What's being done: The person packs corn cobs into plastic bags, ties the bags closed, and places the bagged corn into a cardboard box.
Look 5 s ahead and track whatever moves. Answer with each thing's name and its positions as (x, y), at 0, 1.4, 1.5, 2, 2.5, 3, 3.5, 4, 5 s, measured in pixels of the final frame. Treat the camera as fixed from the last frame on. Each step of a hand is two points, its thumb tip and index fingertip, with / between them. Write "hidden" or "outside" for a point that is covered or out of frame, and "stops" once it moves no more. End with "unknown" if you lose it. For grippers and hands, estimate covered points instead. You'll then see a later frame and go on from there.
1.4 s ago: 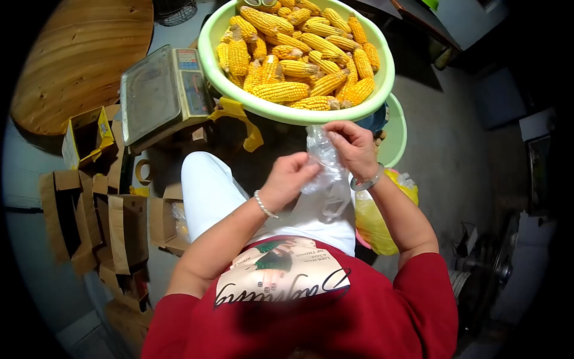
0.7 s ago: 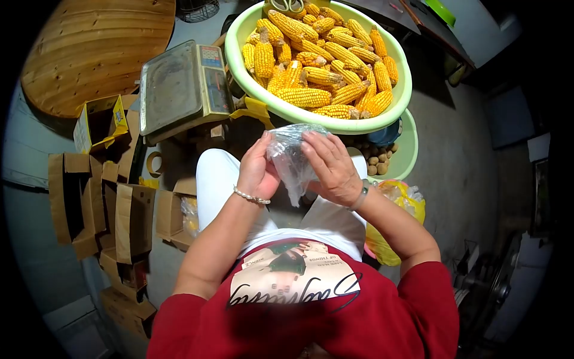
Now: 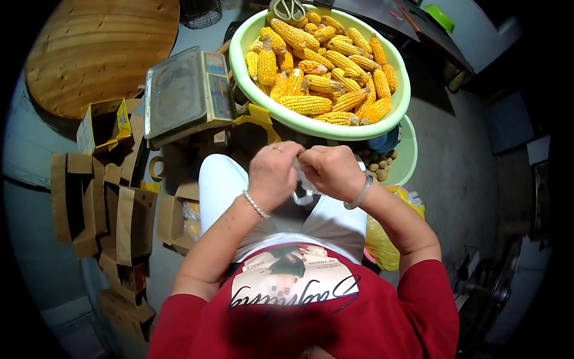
clear plastic bag: (302, 182) (305, 154) (303, 146) (315, 125) (298, 104) (315, 103) stops
left hand: (290, 167)/(300, 147) (294, 139)/(293, 137) (269, 125)/(276, 125) (295, 137)/(291, 125) (257, 94)/(265, 93) (274, 95)/(276, 98) (278, 99)/(280, 102) (277, 98)/(279, 100) (282, 103)/(283, 103)
right hand: (310, 169)/(310, 164) (317, 164)/(313, 155) (320, 164)/(313, 144) (343, 119)/(345, 111) (334, 109)/(336, 109) (376, 107)/(371, 100) (379, 111)/(365, 111) (383, 109)/(365, 106) (343, 66)/(343, 57)

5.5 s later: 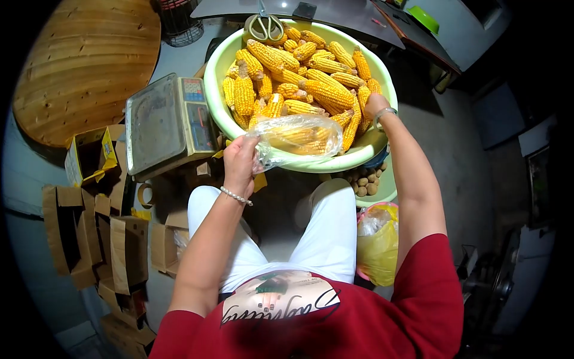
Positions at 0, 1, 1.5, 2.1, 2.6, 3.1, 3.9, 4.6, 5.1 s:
clear plastic bag: (297, 138) (300, 136) (301, 136) (297, 127) (276, 128) (286, 123) (294, 119) (308, 111) (280, 120)
yellow corn cob: (352, 132) (350, 135) (349, 133) (366, 80) (282, 123) (285, 118) (289, 118) (298, 119) (277, 122)
left hand: (257, 136)/(259, 141) (270, 140)/(271, 138) (269, 142)/(272, 143) (262, 120)/(263, 121) (262, 116)/(267, 123) (262, 114)/(264, 124) (267, 115)/(263, 123) (315, 124)/(315, 121) (320, 132)/(322, 125)
right hand: (365, 105)/(369, 103) (348, 127)/(359, 119) (347, 126)/(355, 115) (369, 81)/(372, 53) (293, 126)/(277, 109) (312, 104)/(309, 90) (330, 103)/(326, 103) (335, 108)/(328, 97) (334, 141)/(312, 116)

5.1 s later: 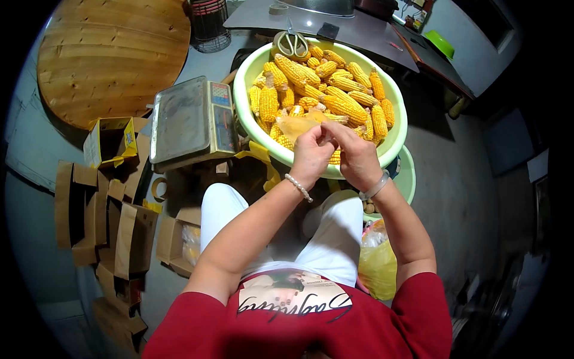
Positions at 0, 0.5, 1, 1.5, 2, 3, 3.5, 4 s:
clear plastic bag: (300, 126) (321, 116) (210, 88) (177, 102) (176, 104) (175, 111) stops
yellow corn cob: (299, 127) (322, 123) (212, 116) (181, 113) stops
left hand: (334, 139)/(337, 133) (329, 92)/(324, 89) (201, 32)/(195, 28) (161, 69)/(162, 67) (162, 83)/(162, 81) (231, 183)/(231, 182) (240, 203)/(240, 201) (234, 220)/(235, 221)
right hand: (346, 145)/(328, 122) (332, 122)/(333, 89) (339, 151)/(334, 141) (344, 151)/(340, 146) (344, 151)/(339, 146) (345, 151)/(341, 148) (346, 146)/(342, 143) (297, 161)/(298, 152)

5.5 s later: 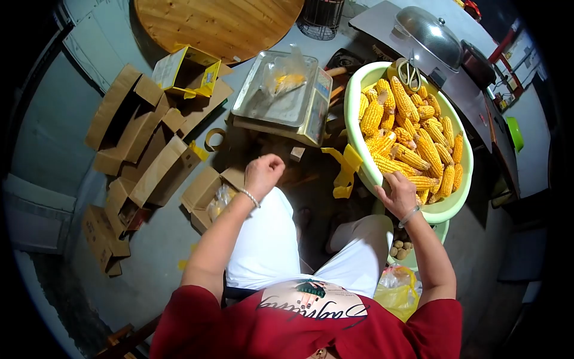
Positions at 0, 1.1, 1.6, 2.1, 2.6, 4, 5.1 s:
clear plastic bag: (284, 77) (291, 71) (285, 69) (233, 122) (214, 207) (211, 215) (224, 210)
yellow corn cob: (289, 82) (289, 82) (285, 82) (238, 136) (217, 210) (213, 215) (223, 212)
left hand: (282, 165)/(280, 165) (291, 54)/(283, 36) (288, 40)/(286, 47) (218, 93)/(220, 96) (200, 195)/(198, 193) (189, 226)/(189, 224) (227, 228)/(227, 225)
right hand: (380, 189)/(386, 179) (379, 187)/(385, 177) (379, 187)/(385, 176) (378, 186)/(384, 176) (377, 185)/(382, 175) (376, 185)/(383, 175) (391, 192)/(394, 183)

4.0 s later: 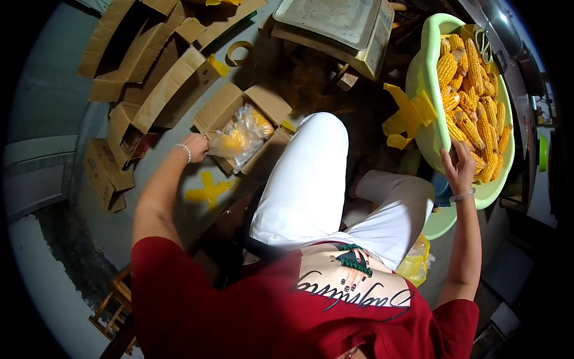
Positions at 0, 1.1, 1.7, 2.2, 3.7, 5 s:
clear plastic bag: (230, 142) (246, 136) hidden hidden hidden hidden
yellow corn cob: (232, 142) (245, 139) hidden hidden hidden hidden
clear plastic bag: hidden hidden hidden hidden (415, 238) (465, 258)
left hand: (202, 156)/(202, 154) (248, 159)/(248, 154) (354, 136)/(355, 133) (349, 136)/(350, 132) (344, 133)/(346, 130) (444, 229)/(461, 228)
right hand: (444, 151)/(451, 142) (460, 166)/(466, 158) (425, 261)/(426, 257) (407, 242)/(410, 238) (417, 236)/(419, 232) (476, 258)/(466, 256)

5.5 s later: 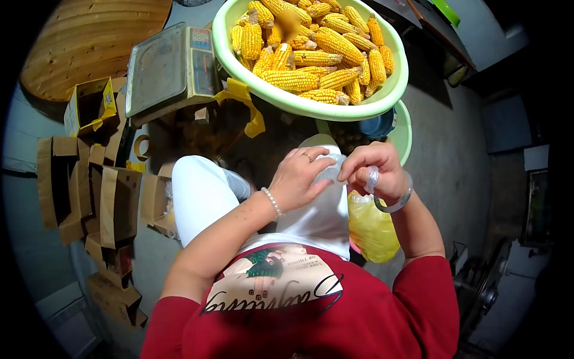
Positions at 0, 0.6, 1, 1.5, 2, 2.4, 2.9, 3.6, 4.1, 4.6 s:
clear plastic bag: (334, 178) (309, 190) (310, 160) (308, 117) (303, 80) (292, 72) (292, 66) (299, 60) (295, 57) (278, 50)
yellow corn cob: hidden hidden hidden hidden hidden hidden hidden (372, 68) (329, 27) (286, 55)
left hand: (329, 176)/(331, 161) (298, 171)/(295, 168) (287, 146)/(283, 144) (283, 161)/(279, 142) (224, 92)/(233, 90) (236, 62)/(239, 59) (248, 55)/(240, 50) (269, 55)/(258, 51) (266, 45)/(258, 38) (253, 35)/(249, 38)
right hand: (354, 176)/(344, 179) (376, 195)/(357, 190) (302, 180)/(304, 172) (319, 132)/(326, 112) (325, 105)/(326, 107) (297, 87)/(292, 57) (373, 47)/(368, 45) (375, 66)/(381, 51) (343, 46)/(326, 8) (298, 59)/(289, 49)

